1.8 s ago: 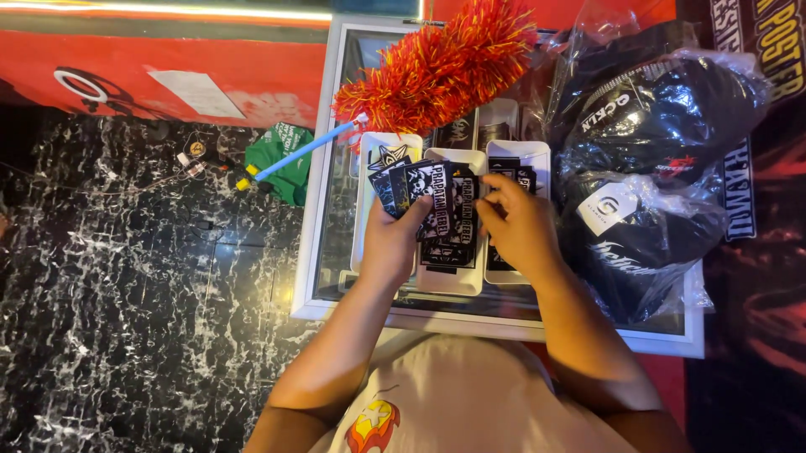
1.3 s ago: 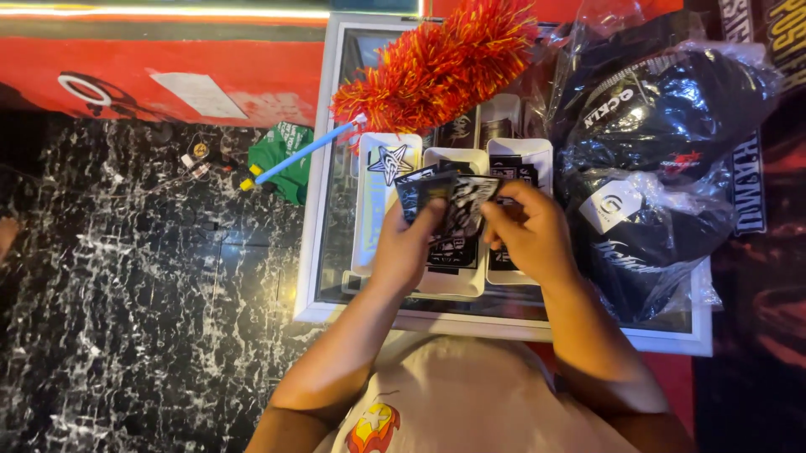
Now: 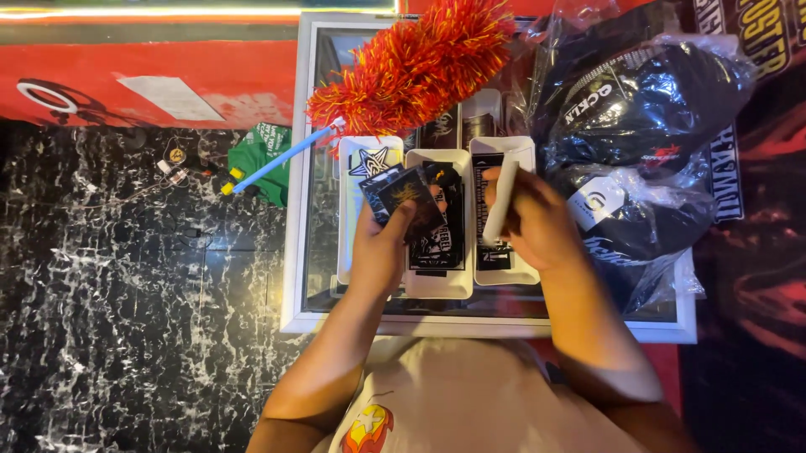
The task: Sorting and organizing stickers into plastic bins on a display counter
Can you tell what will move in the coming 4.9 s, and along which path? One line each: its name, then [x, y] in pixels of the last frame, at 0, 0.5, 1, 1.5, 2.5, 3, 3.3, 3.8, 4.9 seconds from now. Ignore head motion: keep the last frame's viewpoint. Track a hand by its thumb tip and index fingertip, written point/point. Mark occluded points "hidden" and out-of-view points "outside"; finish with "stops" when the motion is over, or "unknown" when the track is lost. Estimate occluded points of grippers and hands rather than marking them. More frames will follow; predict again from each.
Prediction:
black Prapatan Rebel skull sticker: [501, 200] [437, 225] [437, 225] [437, 225] hidden hidden hidden hidden hidden
black sticker with gold lettering: [408, 201] [400, 199] [466, 191] [488, 181] hidden hidden [435, 238] [435, 238] hidden
black sticker with angular monogram: hidden hidden [417, 196] [411, 183] [451, 208] [452, 223] [485, 179] [471, 205] [432, 241]
black Prapatan Rebel picture sticker: hidden hidden hidden [371, 191] [409, 210] [410, 210] [398, 207] [382, 197] [460, 194]
left hand: [418, 201]/[413, 181] [418, 200]/[411, 188] [431, 207]/[437, 195] [412, 196]/[412, 193] [444, 226]/[436, 212] [429, 214]/[423, 211] [400, 205]/[403, 187] [376, 213]/[378, 199] [357, 200]/[359, 181]
right hand: [507, 188]/[487, 175] [466, 202]/[464, 185] [473, 197]/[482, 194] [497, 189]/[507, 163] [479, 209]/[483, 177] [464, 234]/[457, 215] [503, 194]/[536, 142] [483, 200]/[486, 181] [488, 204]/[494, 204]

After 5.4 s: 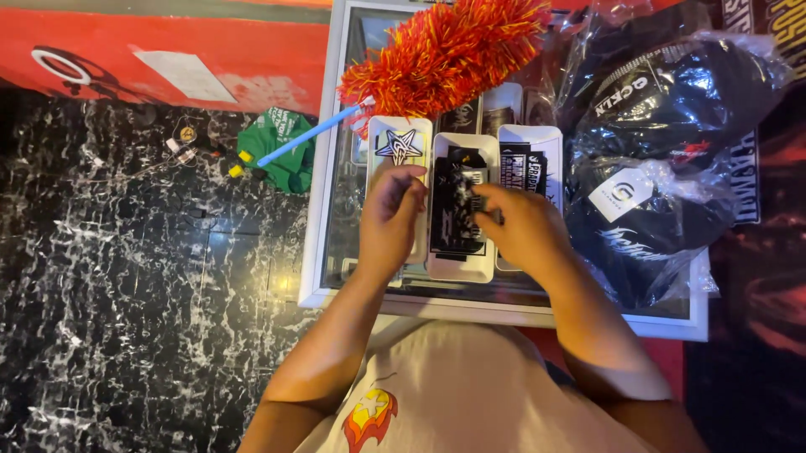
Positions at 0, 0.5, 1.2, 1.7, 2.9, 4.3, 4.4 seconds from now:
black sticker with white block text: [514, 170] [514, 170] [531, 185] [593, 193] [564, 186] hidden hidden
black sticker with white block text: hidden hidden hidden hidden [462, 189] [452, 207] [462, 212]
black sticker with white block text: hidden hidden hidden hidden [434, 171] [418, 160] [431, 164]
left hand: [417, 188]/[424, 172] [448, 191]/[456, 181] [468, 196]/[478, 185] [524, 192]/[535, 160] [449, 185]/[449, 159] [432, 177]/[428, 159] [444, 177]/[441, 163]
right hand: [481, 219]/[475, 193] [532, 200]/[527, 164] [528, 203]/[518, 162] [542, 190]/[542, 148] [519, 179]/[518, 158] [486, 192]/[487, 181] [474, 205]/[482, 184]

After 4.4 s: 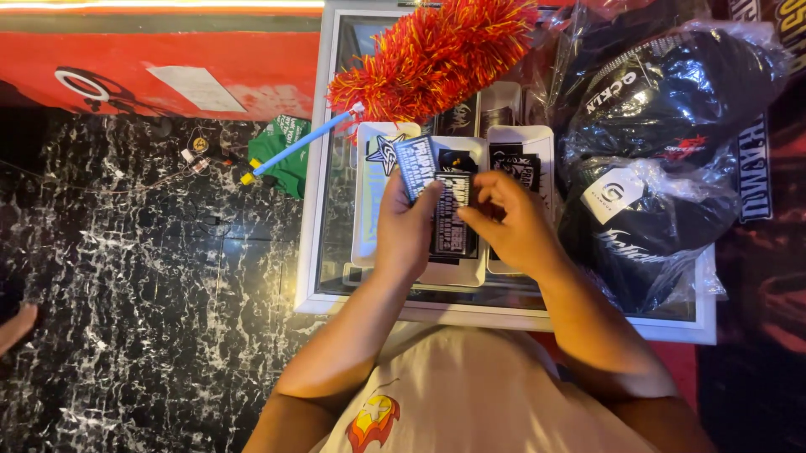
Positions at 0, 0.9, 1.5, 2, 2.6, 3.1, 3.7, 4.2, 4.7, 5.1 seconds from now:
black sticker with white block text: [417, 169] [493, 194] hidden hidden hidden hidden hidden hidden hidden hidden
black sticker with white block text: hidden [431, 191] [433, 200] [457, 200] [460, 213] stops
black Prapatan Rebel picture sticker: hidden hidden [522, 180] [522, 180] [513, 186] [506, 191] [495, 228] [540, 204] [504, 194] [507, 205]
black sticker with ornate white border: hidden hidden hidden hidden hidden hidden hidden [436, 213] [439, 196] [400, 213]
left hand: [430, 181]/[427, 168] [423, 191]/[423, 173] [427, 202]/[412, 166] [424, 190]/[411, 155] [456, 206]/[458, 177] [460, 212]/[461, 182] [474, 224]/[485, 213] [425, 200]/[432, 177] [418, 196]/[421, 184] [397, 182]/[432, 178]
right hand: [463, 208]/[470, 187] [512, 180]/[506, 176] [478, 194]/[478, 170] [477, 213]/[472, 175] [514, 214]/[506, 162] [511, 209]/[512, 158] [492, 212]/[503, 164] [547, 184]/[521, 171] [520, 181]/[520, 179] [525, 187]/[522, 180]

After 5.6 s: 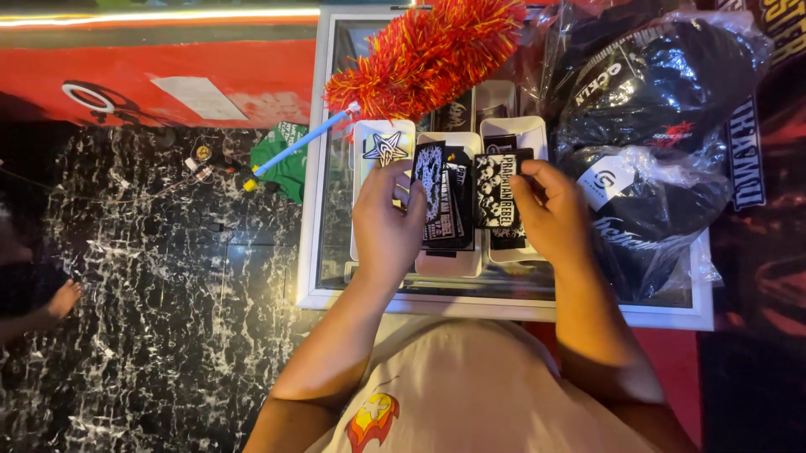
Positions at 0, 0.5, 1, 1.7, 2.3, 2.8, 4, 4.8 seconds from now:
black Prapatan Rebel picture sticker: [496, 191] [447, 206] stops
black sticker with ornate white border: [429, 182] [408, 178] [481, 161] [412, 178] [384, 198] [366, 184] stops
black sticker with ornate white border: [478, 201] [478, 201] [478, 201] [478, 201] [478, 201] [466, 151] [460, 175] [428, 168]
left hand: [413, 185]/[409, 165] [392, 175]/[380, 149] [401, 179]/[397, 157] [363, 174]/[361, 153] [354, 187]/[351, 177] [395, 190]/[399, 183] [453, 197]/[453, 190] [441, 196]/[441, 177]
right hand: [514, 179]/[518, 172] [457, 198]/[464, 171] [516, 172]/[520, 150] [454, 188]/[446, 176] [415, 206]/[407, 191] [487, 192]/[488, 175] [494, 195]/[500, 178] [479, 188]/[489, 178]

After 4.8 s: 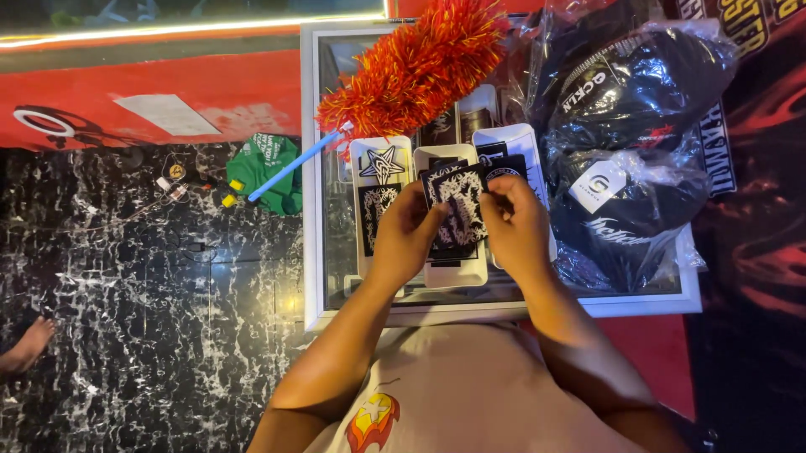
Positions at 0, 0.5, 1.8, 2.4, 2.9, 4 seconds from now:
black sticker with ornate white border: [458, 206] [462, 215] [471, 205] [549, 195] [493, 193] [396, 214]
black sticker with ornate white border: [436, 195] [468, 211] [464, 201] [408, 225] [429, 190] [364, 186]
left hand: [444, 210]/[442, 192] [458, 220]/[456, 230] [453, 211]/[451, 201] [410, 212]/[431, 193] [424, 193]/[414, 186] [345, 185]/[334, 178]
right hand: [479, 198]/[487, 189] [495, 207]/[484, 216] [488, 200]/[489, 189] [534, 186]/[526, 195] [500, 206]/[511, 207] [417, 213]/[423, 164]

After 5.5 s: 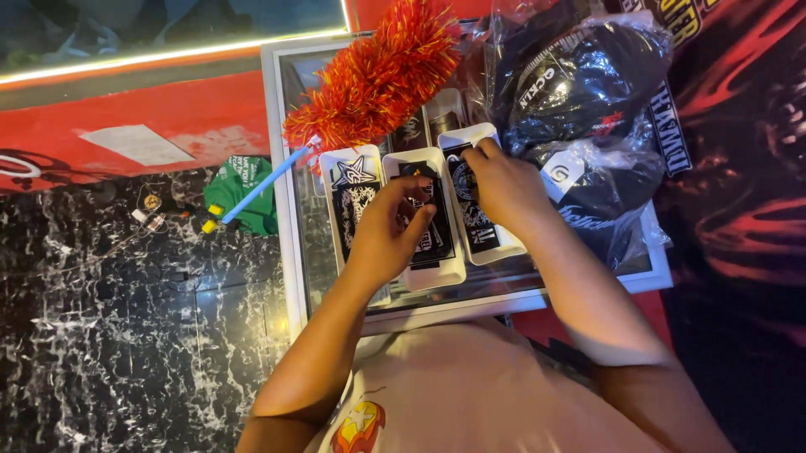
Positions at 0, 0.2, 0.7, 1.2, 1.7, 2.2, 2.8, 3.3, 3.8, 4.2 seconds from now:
black sticker with round emblem: [466, 182] [467, 181] [479, 187] [468, 142] [458, 146] [427, 182] [462, 200] [435, 198] [355, 224] [351, 220]
black sticker with white spiky logo: hidden hidden hidden [414, 163] [400, 173] [362, 176] [399, 195] [324, 156] [330, 172] [385, 160]
small white lettered sticker: hidden hidden hidden [384, 161] [366, 170] [331, 175] [370, 189] [306, 178] [305, 187] [323, 187]
left hand: [430, 208]/[427, 184] [437, 210]/[430, 184] [458, 196]/[462, 186] [397, 178]/[399, 176] [374, 184]/[380, 182] [341, 188]/[342, 187] [379, 202]/[372, 203] [316, 182]/[310, 180] [317, 199]/[309, 198] [333, 203]/[332, 189]
right hand: [484, 189]/[470, 165] [478, 180]/[471, 166] [480, 176]/[472, 156] [482, 150]/[486, 152] [465, 164]/[448, 150] [453, 175]/[446, 159] [491, 193]/[498, 179] [463, 188]/[468, 176] [377, 208]/[379, 195] [403, 166]/[399, 132]

